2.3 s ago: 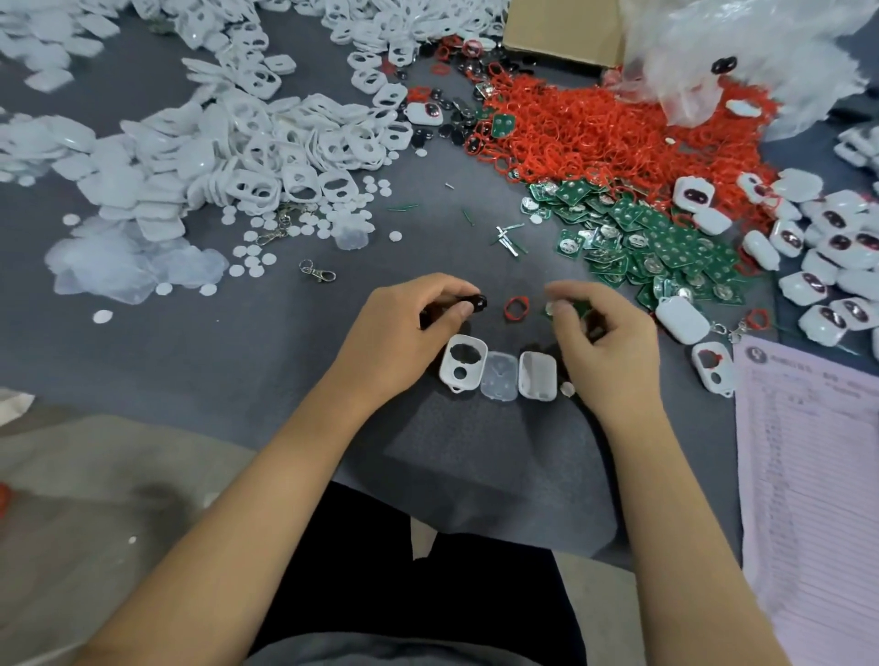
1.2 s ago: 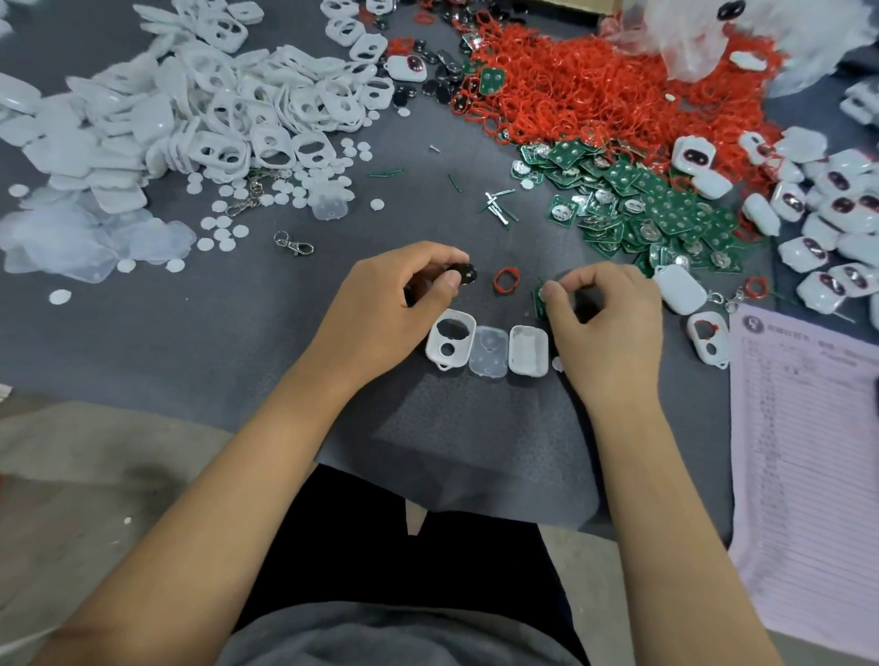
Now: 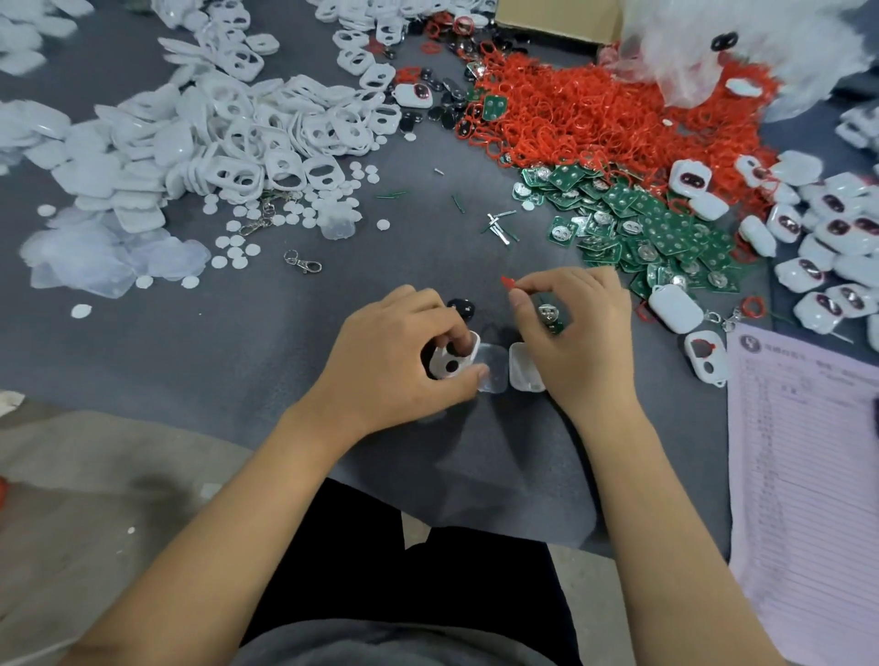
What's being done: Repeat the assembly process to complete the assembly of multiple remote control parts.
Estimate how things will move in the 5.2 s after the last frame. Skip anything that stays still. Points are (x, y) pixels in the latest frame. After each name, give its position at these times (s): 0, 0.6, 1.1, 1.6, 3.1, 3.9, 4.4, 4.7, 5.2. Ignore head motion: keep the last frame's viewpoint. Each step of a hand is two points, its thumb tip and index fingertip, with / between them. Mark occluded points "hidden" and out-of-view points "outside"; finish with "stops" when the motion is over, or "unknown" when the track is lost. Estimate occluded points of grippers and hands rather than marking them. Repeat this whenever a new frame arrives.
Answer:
white front shell with two holes: (455, 354) (423, 275) (422, 296) (423, 290) stops
red oval ring: (510, 283) (421, 265) (426, 277) (431, 275) (433, 278) (424, 274) (422, 273) (428, 275) (429, 279)
left hand: (483, 365)/(459, 352) (413, 282)/(425, 270) (412, 284)/(425, 289) (403, 268)/(427, 281) (420, 283)/(450, 276) (407, 275)/(437, 269) (401, 269)/(443, 268) (415, 280)/(444, 271) (435, 303)/(443, 268)
right hand: (519, 294)/(517, 294) (432, 262)/(434, 258) (440, 282)/(441, 264) (440, 290)/(442, 265) (436, 289)/(447, 270) (431, 290)/(436, 262) (436, 289)/(429, 260) (449, 285)/(437, 262) (444, 289)/(439, 264)

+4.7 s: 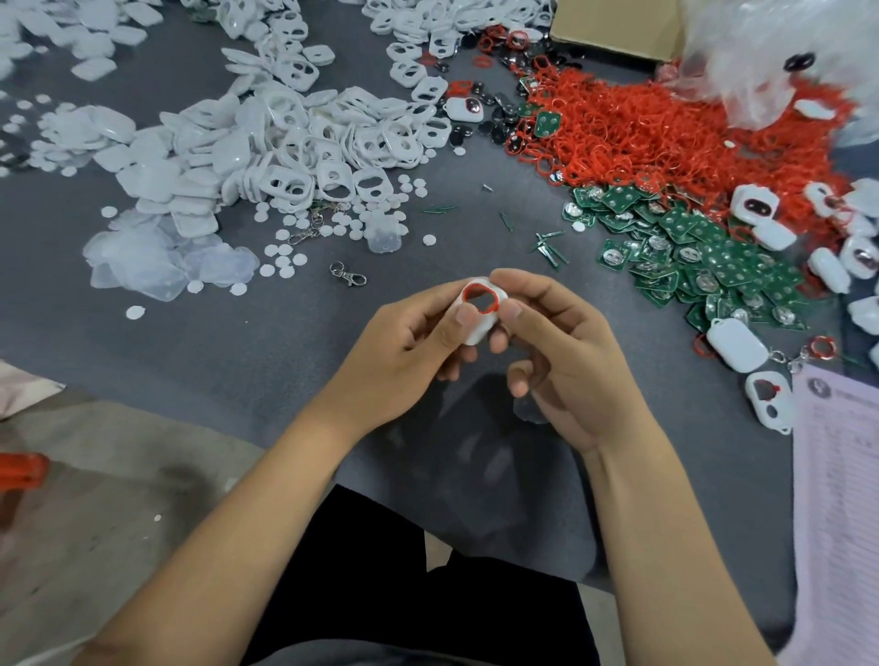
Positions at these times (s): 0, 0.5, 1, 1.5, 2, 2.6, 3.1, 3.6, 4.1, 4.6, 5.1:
white front shell with two holes: (478, 309) (474, 312) (473, 313) (483, 303) (550, 210) (520, 192) (514, 245) (515, 288) (510, 293) (512, 286) (514, 286)
red oval ring: hidden hidden hidden hidden hidden hidden (553, 209) (538, 240) (519, 275) (548, 283) (531, 276)
red oval ring: hidden hidden hidden hidden hidden hidden (526, 213) (501, 223) stops
small clump of red rings: hidden hidden hidden hidden hidden hidden (547, 206) (531, 226) stops
left hand: (465, 303)/(494, 294) (485, 327)/(492, 290) (488, 326)/(493, 286) (479, 298)/(498, 288) (559, 203)/(557, 211) (517, 187)/(521, 196) (512, 240)/(516, 250) (516, 282)/(519, 286) (516, 279)/(526, 288) (509, 276)/(518, 281) (508, 274)/(525, 279)
right hand: (501, 310)/(489, 286) (496, 315)/(493, 289) (493, 313)/(490, 292) (502, 303)/(498, 281) (574, 207)/(575, 201) (563, 166)/(558, 165) (555, 217)/(560, 225) (547, 265)/(561, 240) (534, 296)/(534, 283) (545, 283)/(576, 279) (537, 285)/(559, 259)

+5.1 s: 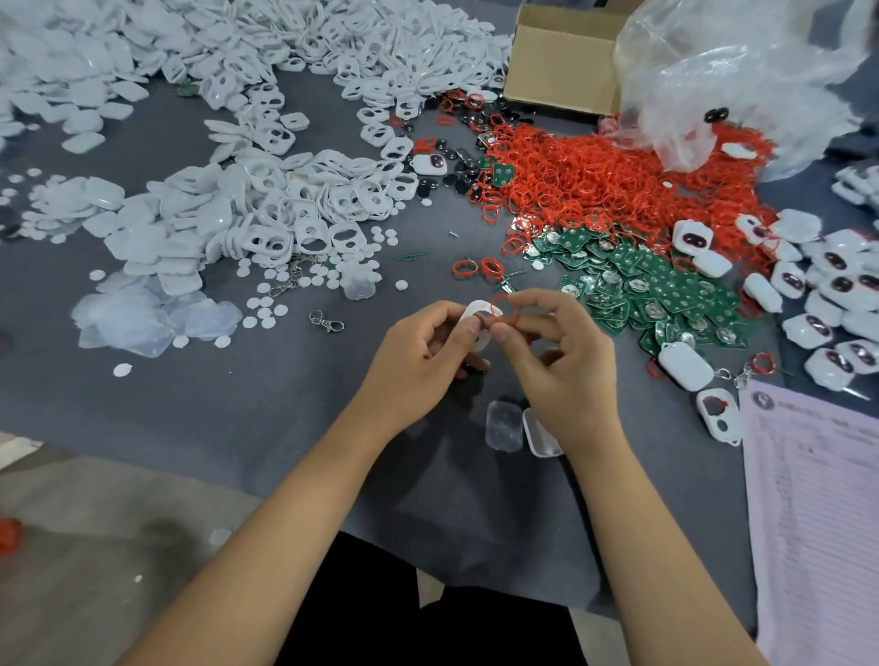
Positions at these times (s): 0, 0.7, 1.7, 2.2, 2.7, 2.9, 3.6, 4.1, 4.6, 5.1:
white front shell with two holes: (478, 325) (483, 327) (476, 331) (482, 340) (475, 336) (476, 334) (488, 332) (489, 335) (464, 313) (460, 306)
red oval ring: (492, 316) (491, 317) (482, 320) (487, 328) (478, 322) (479, 321) (492, 319) (491, 323) (462, 300) (457, 294)
left hand: (472, 315)/(487, 318) (472, 321)/(490, 323) (463, 313)/(485, 328) (475, 322)/(479, 350) (464, 320)/(467, 351) (469, 322)/(472, 351) (496, 347)/(497, 344) (481, 331)/(486, 341) (458, 313)/(459, 302) (455, 308)/(460, 279)
right hand: (498, 323)/(516, 300) (495, 332)/(500, 310) (498, 317)/(497, 289) (502, 328)/(487, 339) (497, 332)/(473, 328) (495, 332)/(474, 331) (506, 325)/(491, 331) (499, 325)/(488, 334) (535, 328)/(530, 336) (472, 368)/(481, 355)

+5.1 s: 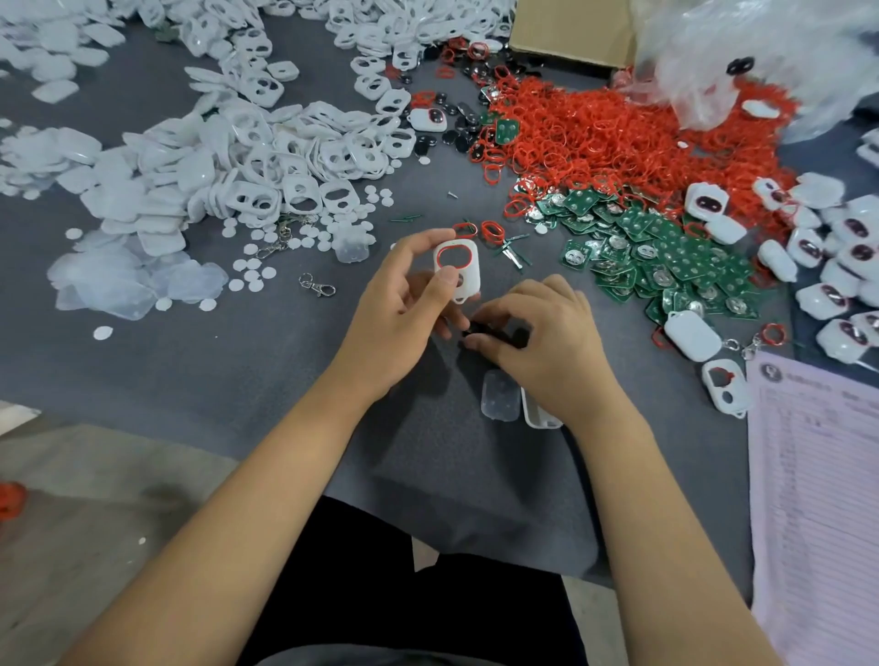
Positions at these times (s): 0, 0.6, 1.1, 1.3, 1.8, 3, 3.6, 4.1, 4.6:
white front shell with two holes: (457, 269) (459, 272) (458, 274) (455, 268) (418, 274) (485, 296) (490, 305) (484, 307) (477, 316)
black oval lens: (474, 332) (501, 306) (527, 280) (535, 271) (524, 271) (486, 286) (486, 290) (480, 295) (477, 305)
red oval ring: (455, 255) (456, 260) (458, 263) (453, 257) (412, 267) (481, 284) hidden hidden hidden
left hand: (452, 271)/(458, 240) (446, 266)/(463, 234) (469, 304)/(464, 239) (472, 301)/(457, 233) (453, 280)/(433, 255) (476, 300)/(489, 280) (476, 299)/(485, 294) (470, 303)/(478, 294) (475, 302)/(488, 294)
right hand: (470, 335)/(479, 322) (504, 287)/(511, 299) (533, 269)/(522, 277) (529, 273)/(517, 262) (526, 278)/(509, 243) (505, 277)/(509, 284) (500, 285)/(488, 284) (557, 280)/(545, 282) (601, 366)/(588, 356)

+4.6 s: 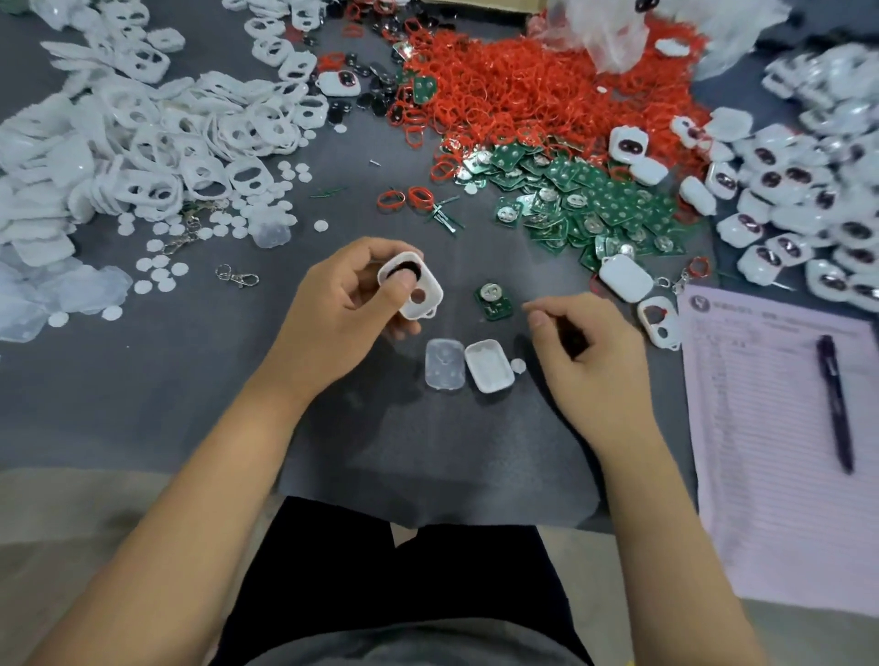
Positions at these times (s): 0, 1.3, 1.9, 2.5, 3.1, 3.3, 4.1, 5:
white front shell with two holes: (411, 286) (379, 246) (386, 251) (387, 254) (394, 256) (395, 257) (398, 258) (406, 263)
black oval lens: (404, 273) (364, 245) (371, 248) (373, 250) (380, 257) (381, 257) (383, 257) (395, 266)
small white round button: (518, 365) hidden hidden hidden hidden hidden (436, 240) (412, 266)
left hand: (406, 271)/(419, 261) (370, 247)/(384, 237) (379, 252)/(394, 236) (380, 255)/(394, 241) (389, 257)/(395, 246) (389, 259)/(396, 247) (392, 261)/(405, 249) (394, 268)/(411, 257)
right hand: (542, 319)/(529, 311) (444, 236)/(431, 233) (440, 250)/(428, 241) (448, 244)/(442, 235) (441, 240)/(427, 242) (440, 244)/(429, 255) (449, 248)/(439, 229) (428, 270)/(423, 268)

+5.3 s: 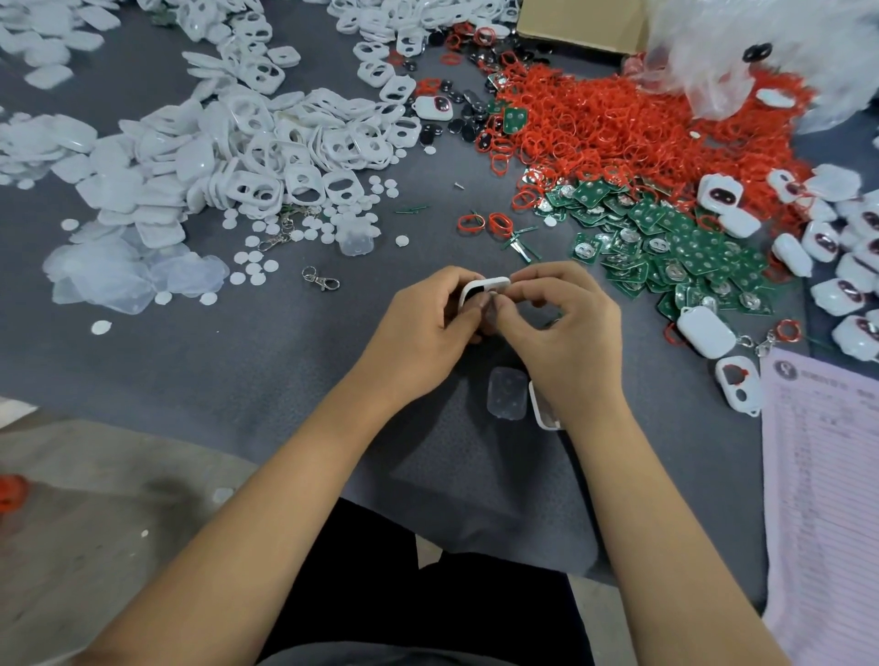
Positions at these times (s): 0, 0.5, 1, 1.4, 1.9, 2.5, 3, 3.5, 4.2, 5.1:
white front shell with two holes: (483, 291) (476, 293) (480, 293) (478, 292) (485, 293) (482, 295) (489, 309) (492, 308) (492, 310) (497, 302)
black oval lens: (472, 294) (464, 294) (468, 289) (466, 287) (473, 288) (468, 289) (476, 302) (475, 302) (479, 310) (485, 307)
green circuit board with coin cell: hidden hidden hidden hidden hidden (563, 336) (563, 336) (563, 336) (562, 332) (590, 321)
small white round button: hidden hidden hidden hidden (495, 291) (492, 297) (499, 312) (503, 310) (505, 310) (508, 299)
left hand: (480, 297)/(492, 289) (483, 293)/(486, 290) (483, 296)/(486, 295) (481, 296)/(486, 296) (478, 296)/(495, 292) (483, 292)/(496, 297) (487, 305)/(495, 312) (487, 305)/(506, 306) (462, 285)/(517, 301) (482, 333)/(503, 284)
right hand: (501, 300)/(499, 298) (498, 290)/(492, 280) (500, 284)/(493, 288) (500, 286)/(491, 286) (512, 292)/(496, 273) (598, 260)/(566, 262) (637, 317)/(634, 288) (594, 341)/(582, 336) (557, 326)/(567, 310) (578, 325)/(579, 315)

